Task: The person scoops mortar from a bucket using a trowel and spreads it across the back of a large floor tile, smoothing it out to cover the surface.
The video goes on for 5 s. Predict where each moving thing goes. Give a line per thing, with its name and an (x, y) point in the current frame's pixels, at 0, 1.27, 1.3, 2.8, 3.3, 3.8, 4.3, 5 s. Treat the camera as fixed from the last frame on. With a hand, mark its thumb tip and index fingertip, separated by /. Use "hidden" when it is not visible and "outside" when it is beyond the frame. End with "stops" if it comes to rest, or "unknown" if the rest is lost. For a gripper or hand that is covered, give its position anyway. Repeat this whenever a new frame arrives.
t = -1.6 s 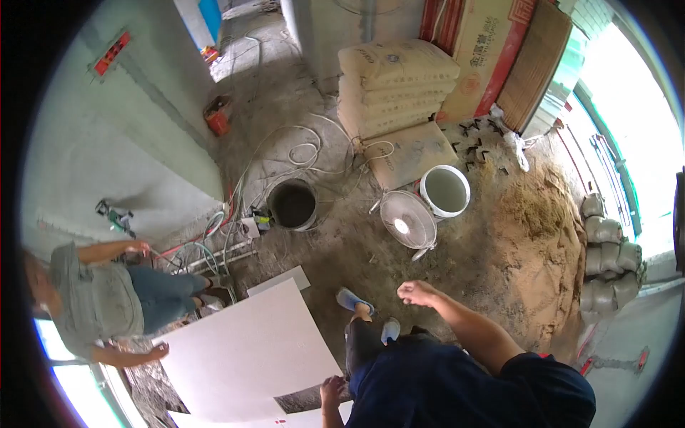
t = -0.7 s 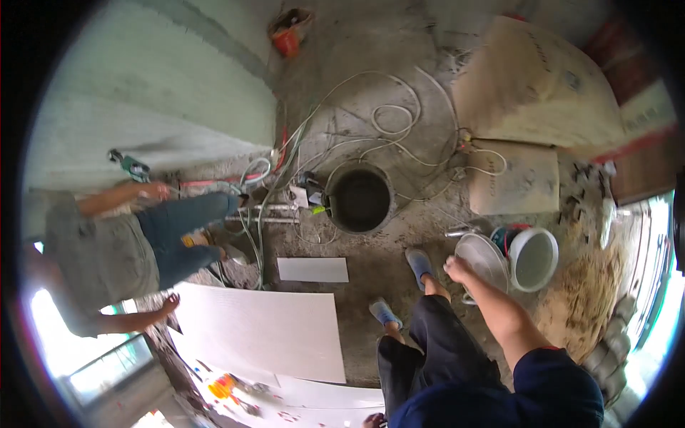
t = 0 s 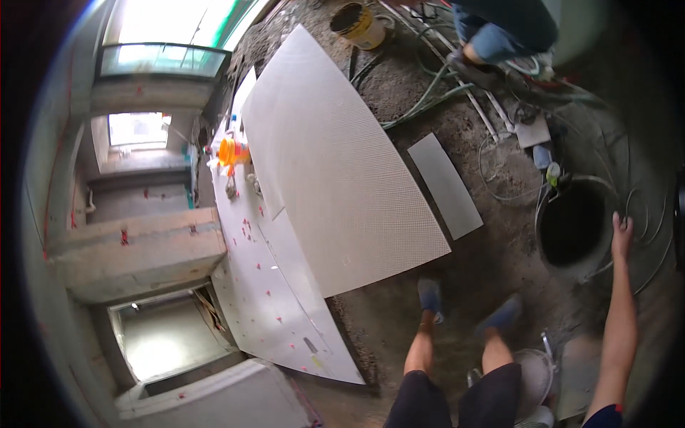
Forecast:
mortar bucket with wire handle: (576, 223) (300, 291) (296, 285) (287, 222) (286, 227) (295, 222) (299, 223) (294, 217)
wide trowel with lime-green handle: (553, 180) (254, 233) (252, 229) (286, 175) (263, 172) (315, 157) (337, 181) (314, 274)
left hand: outside (335, 380)/(336, 376) (331, 379)/(333, 376) (347, 271)/(333, 270) (309, 268)/(298, 261) (237, 216)/(243, 214) (244, 220)/(246, 213) (245, 219)/(247, 217)
right hand: (613, 216)/(622, 216) (295, 332)/(314, 343) (290, 321)/(307, 332) (292, 151)/(278, 154) (270, 139)/(268, 132) (338, 166)/(335, 147) (348, 201)/(369, 199) (292, 296)/(303, 311)

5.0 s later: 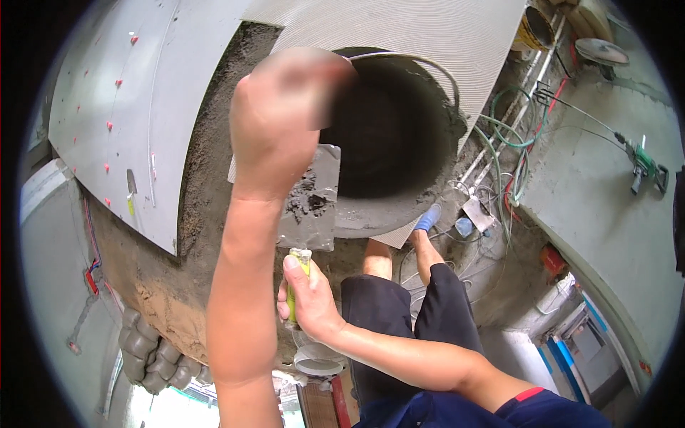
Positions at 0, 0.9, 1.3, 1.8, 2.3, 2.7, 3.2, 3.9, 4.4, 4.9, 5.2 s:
mortar bucket with wire handle: (369, 141) (386, 174) (393, 158) (352, 139) (352, 146) (320, 135) (359, 99) (371, 91) (374, 107) (362, 124) (369, 119)
wide trowel with lime-green handle: (308, 214) (424, 183) (339, 217) (469, 250) (522, 196) (514, 131) (364, 35) (370, 30) (384, 88) (376, 149) (370, 160)
left hand: (325, 76)/(336, 79) (353, 87)/(370, 82) (352, 93)/(364, 84) (401, 234)/(389, 236) (354, 242)/(364, 221) (259, 215)/(282, 216) (320, 22)/(293, 60) (336, 19)/(343, 14) (328, 55)/(312, 85) (338, 132)/(333, 146) (322, 165)/(325, 176)
right hand: (292, 258)/(288, 275) (440, 190)/(470, 202) (362, 211)/(349, 231) (518, 285)/(513, 278) (593, 228)/(579, 223) (573, 197)/(561, 180) (408, 67)/(399, 48) (416, 61)/(408, 43) (426, 105)/(416, 106) (416, 168)/(412, 163) (414, 189)/(412, 178)

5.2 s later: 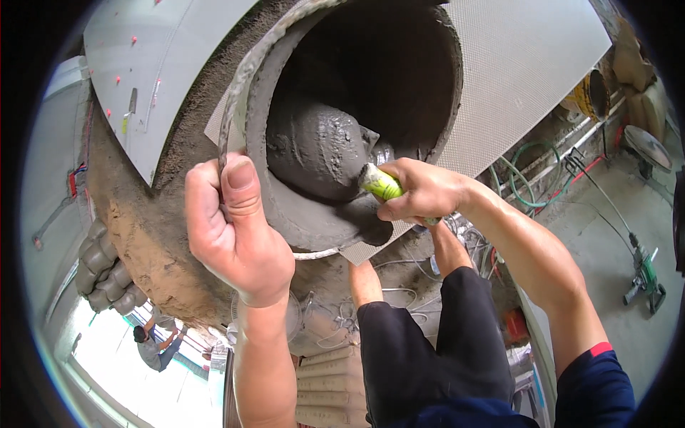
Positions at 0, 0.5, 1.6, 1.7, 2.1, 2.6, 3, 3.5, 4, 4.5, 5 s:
mortar bucket with wire handle: (348, 112) (307, 85) (315, 73) (312, 84) (343, 97) (294, 120) (246, 158) (248, 128) (256, 110) (264, 151) (299, 147)
wide trowel with lime-green handle: (348, 163) (469, 68) (401, 70) (400, 81) (373, 144) (334, 169) (449, 78) (506, 91) (353, 81) (347, 166) (314, 200)
left hand: (236, 158)/(246, 173) (159, 136)/(184, 163) (285, 86)/(276, 128) (270, 110)/(272, 152) (296, 170)/(291, 190) (175, 219)/(192, 231) (145, 239)/(159, 230) (134, 176)/(151, 197) (178, 106)/(183, 154) (227, 212)/(226, 235) (228, 246)/(239, 252)
right hand: (385, 218)/(390, 202) (502, 168)/(500, 154) (427, 94)/(426, 85) (426, 105)/(424, 95) (418, 166)/(409, 151) (413, 218)/(402, 194) (493, 151)/(494, 136) (508, 139)/(518, 118) (423, 125)/(422, 101) (384, 190)/(389, 190) (354, 240)/(357, 229)

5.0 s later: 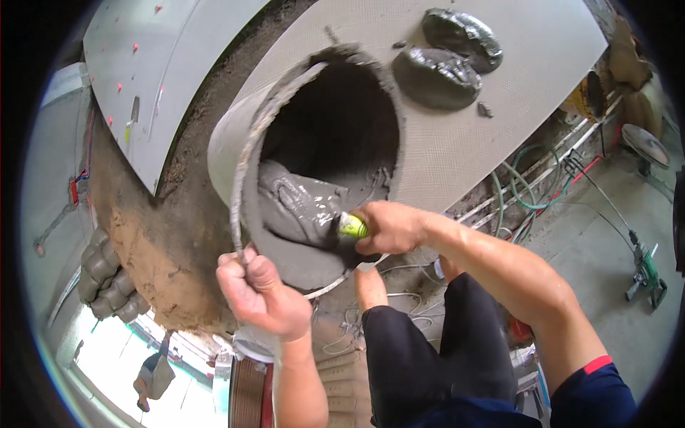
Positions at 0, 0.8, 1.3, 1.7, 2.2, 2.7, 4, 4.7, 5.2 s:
mortar bucket with wire handle: (310, 163) (253, 142) (286, 127) (291, 126) (265, 137) (262, 145) (261, 164) (282, 174) (305, 163)
wide trowel with lime-green handle: (321, 212) (492, 111) (328, 86) (220, 152) (252, 130) (272, 152) (334, 108) (321, 177) (293, 207)
left hand: (245, 259)/(254, 264) (140, 178)/(161, 205) (166, 116)/(168, 157) (175, 95)/(164, 135) (145, 117)/(147, 152) (161, 122)/(160, 159) (224, 174)/(216, 204) (247, 238)/(237, 240) (217, 246)/(227, 245)
right hand: (361, 249)/(363, 239) (500, 160)/(507, 142) (338, 130)/(348, 131) (298, 198)/(289, 182) (308, 179)/(311, 168) (329, 193)/(326, 177) (359, 137)/(358, 120) (363, 199)/(358, 194) (340, 241)/(334, 226)

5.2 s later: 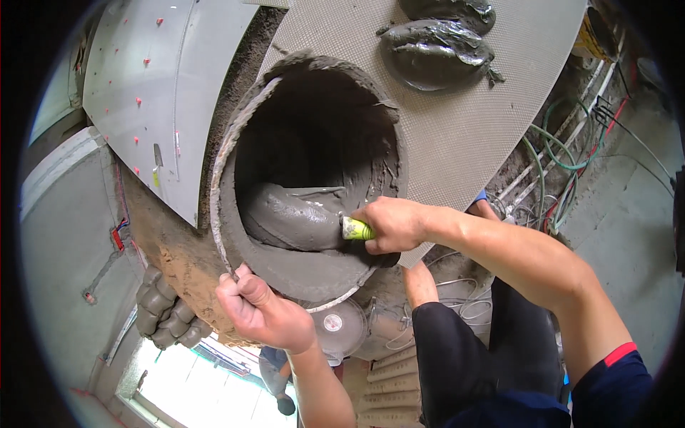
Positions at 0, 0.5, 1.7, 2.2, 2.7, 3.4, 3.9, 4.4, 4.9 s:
mortar bucket with wire handle: (310, 180) (267, 175) (230, 174) (231, 184) (225, 193) (236, 201) (236, 227) (244, 209) (302, 180)
wide trowel with lime-green handle: (319, 219) (420, 116) (434, 118) (331, 136) (419, 49) (289, 52) (364, 140) (347, 204) (319, 227)
left hand: (240, 278)/(251, 274) (167, 261)/(190, 258) (141, 172)/(156, 200) (142, 199)/(158, 220) (142, 186)/(158, 219) (152, 130)/(167, 154) (164, 158)/(178, 188) (212, 222)/(218, 252) (245, 261)/(257, 283)
right hand: (372, 245)/(364, 230) (479, 187)/(477, 168) (484, 126)/(474, 112) (406, 178)/(418, 167) (488, 99)/(487, 87) (357, 67)/(351, 46) (386, 146)/(394, 132) (372, 223)/(393, 228) (351, 253)/(357, 241)

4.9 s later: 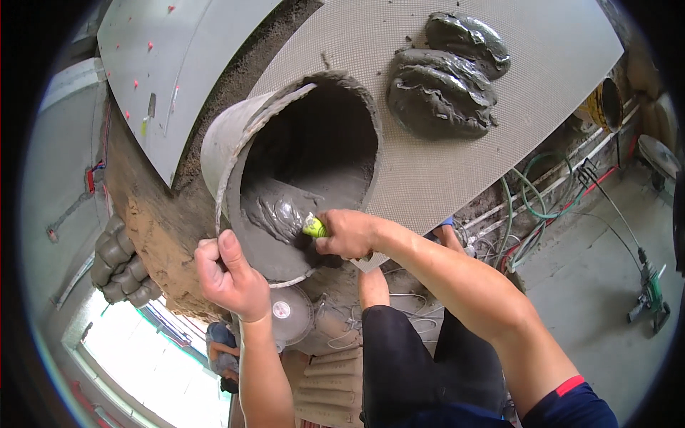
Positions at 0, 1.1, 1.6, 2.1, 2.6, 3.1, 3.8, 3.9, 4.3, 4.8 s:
mortar bucket with wire handle: (294, 171) (238, 159) (220, 170) (243, 179) (233, 165) (242, 178) (230, 181) (228, 177) (228, 171) (223, 178)
wide trowel with lime-green handle: (294, 216) (479, 109) (358, 120) (231, 182) (241, 183) (257, 162) (286, 161) (282, 147) (290, 148) (293, 111)
left hand: (227, 233)/(232, 255) (154, 183)/(170, 210) (139, 189)/(158, 199) (136, 163)/(155, 180) (131, 154)/(151, 169) (156, 147)/(167, 173) (156, 140)/(163, 171) (156, 140)/(161, 173) (153, 130)/(157, 163) (170, 119)/(165, 162)
right hand: (319, 247)/(325, 236) (502, 167)/(511, 152) (417, 204)/(424, 182) (246, 165)/(247, 158) (309, 201)/(292, 170) (315, 183)/(313, 168) (334, 196)/(330, 177) (338, 197)/(333, 181) (335, 193)/(336, 177) (315, 138)/(330, 143)

